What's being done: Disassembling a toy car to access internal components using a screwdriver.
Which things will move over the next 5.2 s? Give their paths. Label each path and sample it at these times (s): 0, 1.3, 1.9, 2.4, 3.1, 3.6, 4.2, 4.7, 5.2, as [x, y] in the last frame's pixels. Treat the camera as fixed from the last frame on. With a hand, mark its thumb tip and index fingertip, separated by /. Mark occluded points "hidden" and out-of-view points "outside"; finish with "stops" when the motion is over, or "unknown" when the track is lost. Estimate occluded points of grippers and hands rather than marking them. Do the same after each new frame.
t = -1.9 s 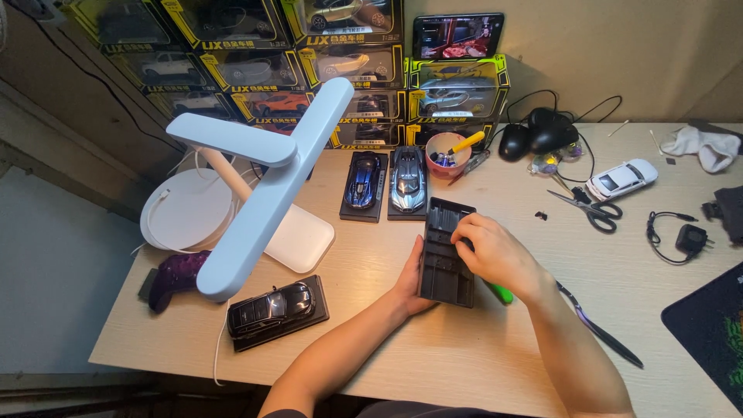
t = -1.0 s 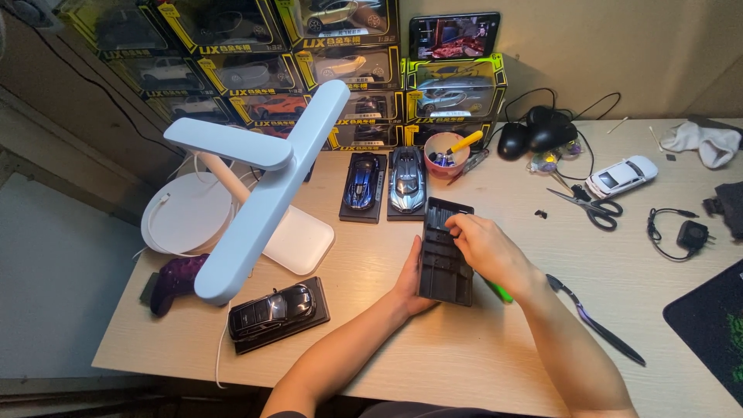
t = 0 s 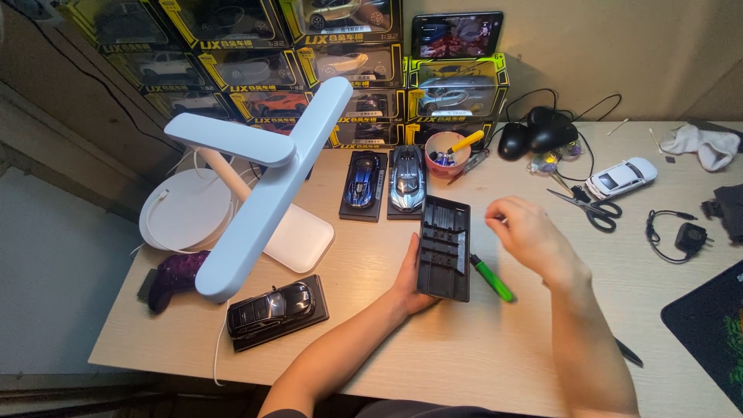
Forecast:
black plastic display base: [443, 248] [440, 230] [499, 198] stops
dark purple toy car with black underside: hidden [427, 262] [432, 251] [428, 246] [429, 246] [431, 247] [431, 248] [430, 247] [440, 253]
green-handled screwdriver: [489, 275] [489, 275] [489, 275] [489, 275] [515, 227] [505, 216] [448, 219] [445, 218] [463, 222]
small black mounting clip: [502, 219] [544, 223] stops
left hand: [417, 232]/[451, 237] [424, 239]/[444, 234] [407, 231]/[448, 239] [401, 228]/[443, 235] [406, 228]/[446, 234] [413, 228]/[448, 236] [411, 228]/[447, 238] [412, 228]/[447, 237] [430, 233]/[459, 246]
right hand: [493, 220]/[492, 219] [433, 272]/[440, 240] [490, 216]/[496, 208] [475, 242]/[484, 228] [518, 234]/[529, 227] [502, 228]/[512, 213] [459, 224]/[462, 222] [456, 223]/[461, 223] [475, 225]/[473, 221]

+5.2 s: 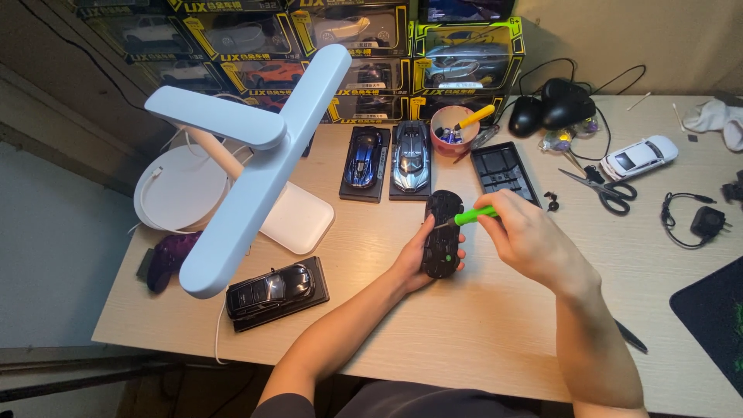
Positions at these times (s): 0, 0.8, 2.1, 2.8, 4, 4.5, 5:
right hand: [480, 210]/[479, 205] [471, 215]/[472, 207] [477, 215]/[479, 199] [469, 225]/[483, 195] [472, 213]/[484, 199] [472, 222]/[478, 207] [470, 226]/[483, 197]

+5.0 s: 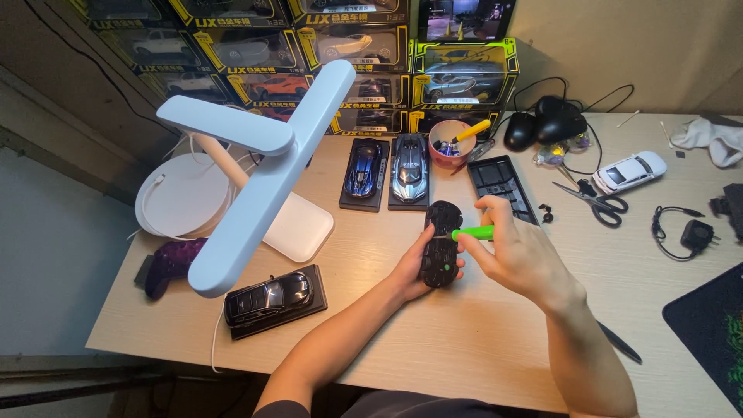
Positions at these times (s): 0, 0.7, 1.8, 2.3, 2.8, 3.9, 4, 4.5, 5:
green-handled screwdriver: [467, 233] [464, 236] [465, 236] [496, 216] [480, 225] [482, 232] stops
left hand: [432, 225]/[458, 239] [432, 225]/[459, 239] [423, 221]/[458, 237] [421, 220]/[456, 236] [412, 221]/[448, 234] [424, 223]/[453, 240] stops
right hand: [468, 237]/[481, 209] [470, 240]/[479, 216] [472, 237]/[476, 210] [497, 215]/[508, 200] [481, 220]/[487, 212] [484, 227]/[494, 213] [485, 234]/[492, 210] [485, 225]/[489, 212] [491, 221]/[496, 207]

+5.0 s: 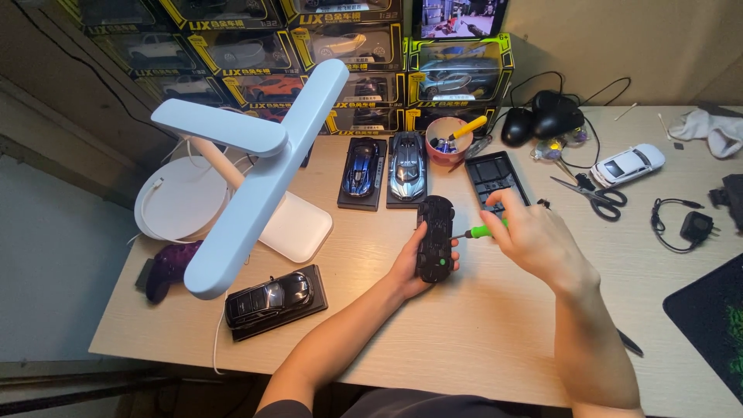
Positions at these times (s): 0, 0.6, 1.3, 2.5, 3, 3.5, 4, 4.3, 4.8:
right hand: [490, 217]/[494, 202] [483, 236]/[489, 206] [482, 222]/[487, 206] [480, 228]/[485, 223] [488, 229]/[491, 215] [488, 235]/[494, 213] [490, 231]/[495, 205] [499, 238]/[496, 209] [494, 239]/[498, 212]

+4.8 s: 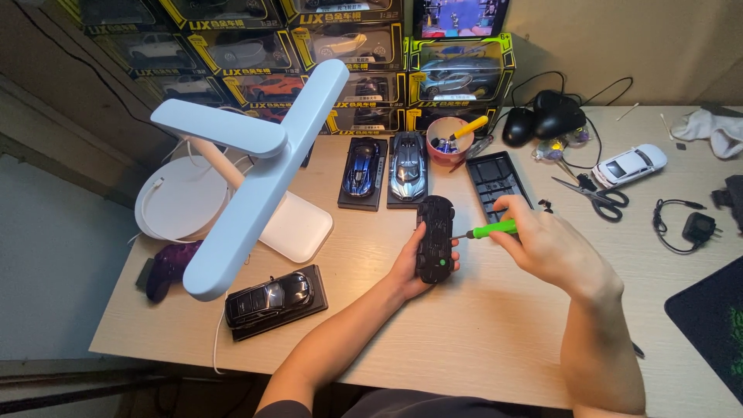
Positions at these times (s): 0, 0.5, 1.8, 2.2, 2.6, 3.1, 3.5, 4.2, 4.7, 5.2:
green-handled screwdriver: [486, 230] [496, 197] [499, 206] [501, 211] [498, 207] [498, 210] [497, 212] [506, 214] [508, 247] [497, 252]
left hand: [423, 222]/[454, 236] [420, 222]/[450, 231] [438, 229]/[455, 236] [442, 233]/[458, 235] [438, 230]/[461, 236] [436, 229]/[460, 234] [438, 232]/[457, 237] [439, 238]/[450, 227] [445, 242]/[447, 223] [451, 235]/[448, 214]
right hand: [495, 239]/[498, 212] [506, 203]/[517, 189] [511, 213]/[502, 201] [505, 208]/[516, 215] [509, 216]/[499, 204] [506, 218]/[499, 210] [502, 210]/[518, 220] [515, 226]/[515, 219] [521, 249]/[511, 263] [514, 262]/[494, 264]

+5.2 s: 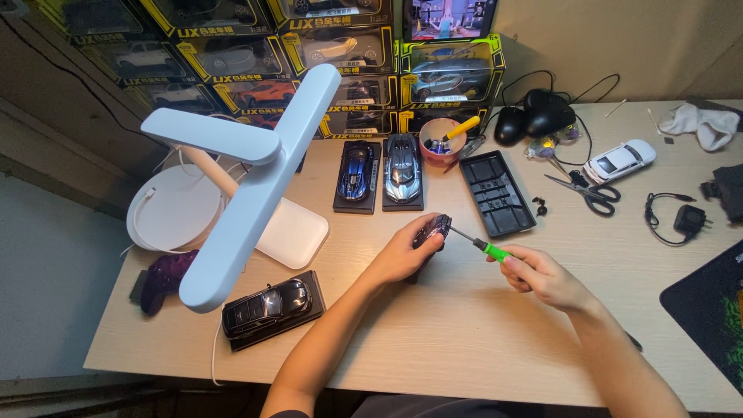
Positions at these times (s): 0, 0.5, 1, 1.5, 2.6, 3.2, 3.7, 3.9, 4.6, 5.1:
green-handled screwdriver: [490, 250] [476, 250] [483, 252] [486, 243] [489, 253] [493, 253] [496, 251] [493, 254] [491, 257] [506, 250]
left hand: [444, 234]/[441, 214] [435, 238]/[433, 200] [455, 228]/[456, 208] [452, 225]/[453, 205] [460, 239]/[460, 213] [463, 244]/[462, 213] [463, 240]/[462, 210] [463, 243]/[460, 208] [464, 252]/[461, 211] [430, 204]/[437, 189]
right hand: [507, 259]/[488, 262] [489, 261]/[472, 262] [498, 252]/[480, 262] [485, 253]/[487, 238] [486, 261]/[489, 246] [491, 261]/[493, 242] [494, 259]/[498, 241] [505, 260]/[493, 266] [505, 261]/[485, 266] [506, 259]/[502, 255]

